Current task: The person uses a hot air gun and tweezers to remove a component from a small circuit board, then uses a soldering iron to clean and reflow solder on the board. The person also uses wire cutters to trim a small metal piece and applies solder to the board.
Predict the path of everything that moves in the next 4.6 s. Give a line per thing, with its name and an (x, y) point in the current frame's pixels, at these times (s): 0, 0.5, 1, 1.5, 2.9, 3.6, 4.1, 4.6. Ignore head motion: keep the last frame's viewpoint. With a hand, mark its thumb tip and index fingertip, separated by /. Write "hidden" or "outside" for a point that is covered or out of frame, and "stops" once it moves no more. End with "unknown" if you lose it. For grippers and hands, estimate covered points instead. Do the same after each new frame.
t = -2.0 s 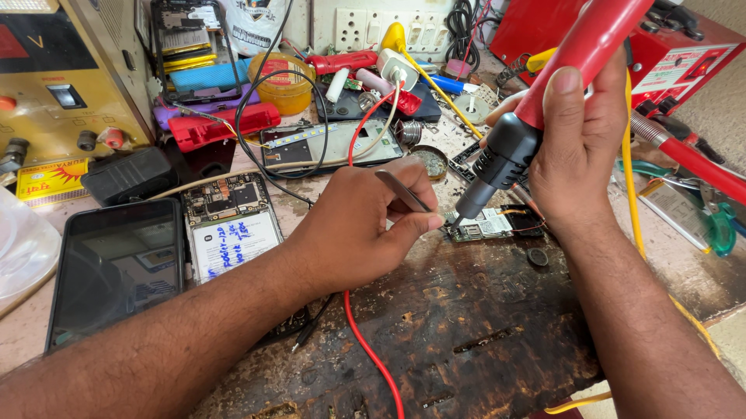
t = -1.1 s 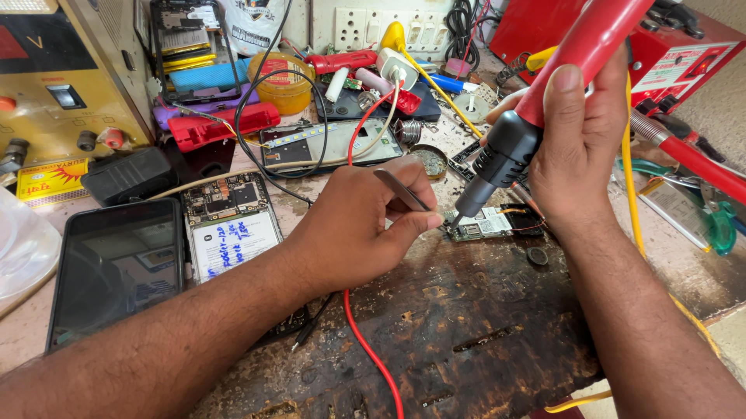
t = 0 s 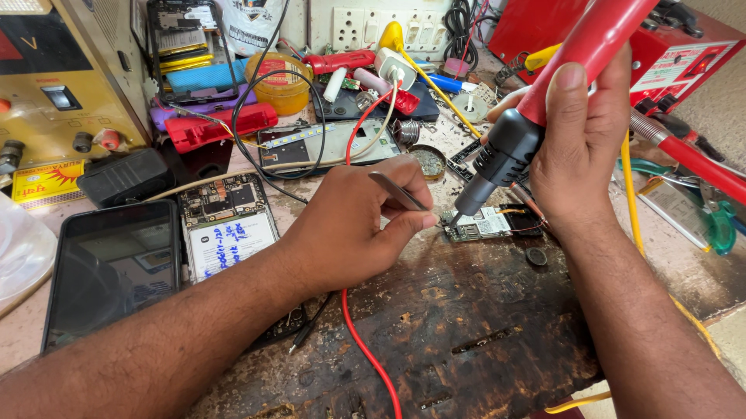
red and black hot air gun: (539, 102) (538, 103) (539, 103) (538, 104) (573, 86) outside outside (657, 27)
metal tweezers: (407, 199) (407, 198) (407, 199) (410, 197) (433, 247) (355, 130) (363, 150) (370, 147)
left hand: (427, 221)/(417, 207) (428, 220)/(418, 206) (429, 223)/(419, 208) (430, 219)/(419, 210) (431, 252)/(438, 238) (388, 140)/(376, 135) (389, 159)/(367, 142) (396, 162)/(376, 143)
right hand: (571, 77)/(577, 33) (569, 73)/(575, 37) (568, 72)/(577, 35) (570, 75)/(573, 39) (616, 61)/(622, 19) outside outside (678, 37)/(629, 68)

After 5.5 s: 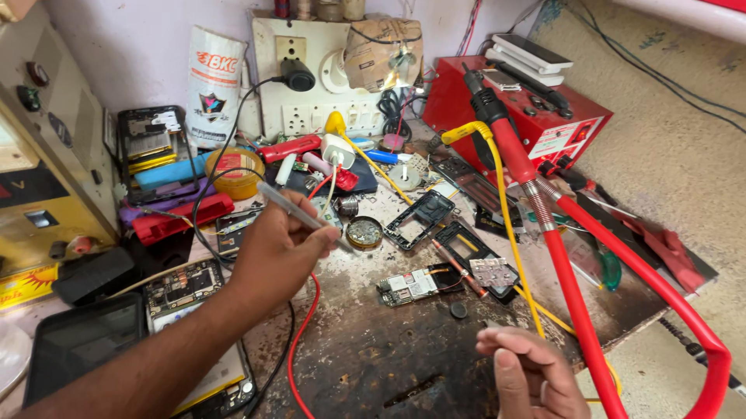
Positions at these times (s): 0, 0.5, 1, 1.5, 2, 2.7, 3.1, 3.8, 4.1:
metal tweezers: (309, 220) (305, 213) (294, 203) (444, 375) (498, 334) (469, 317) (447, 306) stops
small phone circuit board: (417, 284) (417, 284) (417, 284) (417, 284) (417, 284) (386, 276) (342, 252) stops
left hand: (330, 230)/(313, 216) (326, 224)/(309, 208) (320, 217)/(304, 202) (415, 355)/(419, 333) (422, 296)/(397, 280) (400, 267)/(384, 267) (342, 237)/(345, 237) (330, 242)/(326, 225) (336, 242)/(334, 215)
right hand: (504, 351)/(506, 337) (502, 349)/(501, 338) (509, 351)/(507, 341) (471, 360)/(473, 349) (504, 350)/(507, 343) (478, 345)/(484, 338) (445, 295)/(462, 255) (436, 144)/(450, 138) (465, 129)/(463, 135)

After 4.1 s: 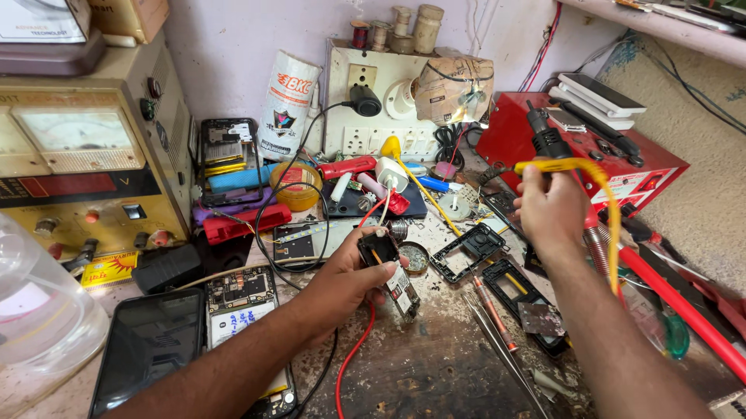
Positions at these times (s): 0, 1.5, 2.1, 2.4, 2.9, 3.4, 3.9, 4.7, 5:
small phone circuit board: (390, 275) (393, 255) (386, 239) (387, 238) (388, 238) (390, 240) (387, 238) (392, 245) (395, 257)
left hand: (394, 265)/(392, 237) (391, 262)/(396, 220) (394, 257)/(387, 214) (394, 257)/(386, 215) (393, 255)/(383, 208) (393, 255)/(386, 208) (392, 250)/(383, 205) (395, 255)/(388, 213) (399, 267)/(396, 224)
right hand: (531, 166)/(528, 172) (452, 259)/(455, 251) (400, 277)/(410, 269) (398, 277)/(406, 270) (401, 277)/(411, 251) (428, 261)/(429, 255) (513, 252)/(518, 238) (525, 266)/(522, 257) (538, 220)/(563, 202)

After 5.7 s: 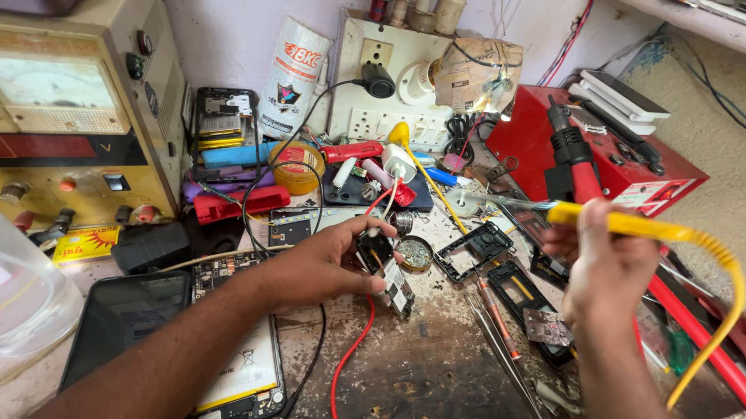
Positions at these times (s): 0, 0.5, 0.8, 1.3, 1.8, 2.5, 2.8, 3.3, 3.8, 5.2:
yellow soldering iron: (569, 213) (524, 260) (512, 261) (504, 260) (546, 310) (522, 320) (511, 336) (510, 350) (513, 350) (507, 359)
right hand: (603, 207)/(583, 212) (536, 247)/(540, 251) (523, 249)/(526, 253) (511, 250)/(516, 250) (586, 303)/(577, 306) (548, 322)/(556, 320) (535, 342)/(542, 334) (529, 358)/(536, 344) (530, 359)/(538, 344) (523, 366)/(531, 350)

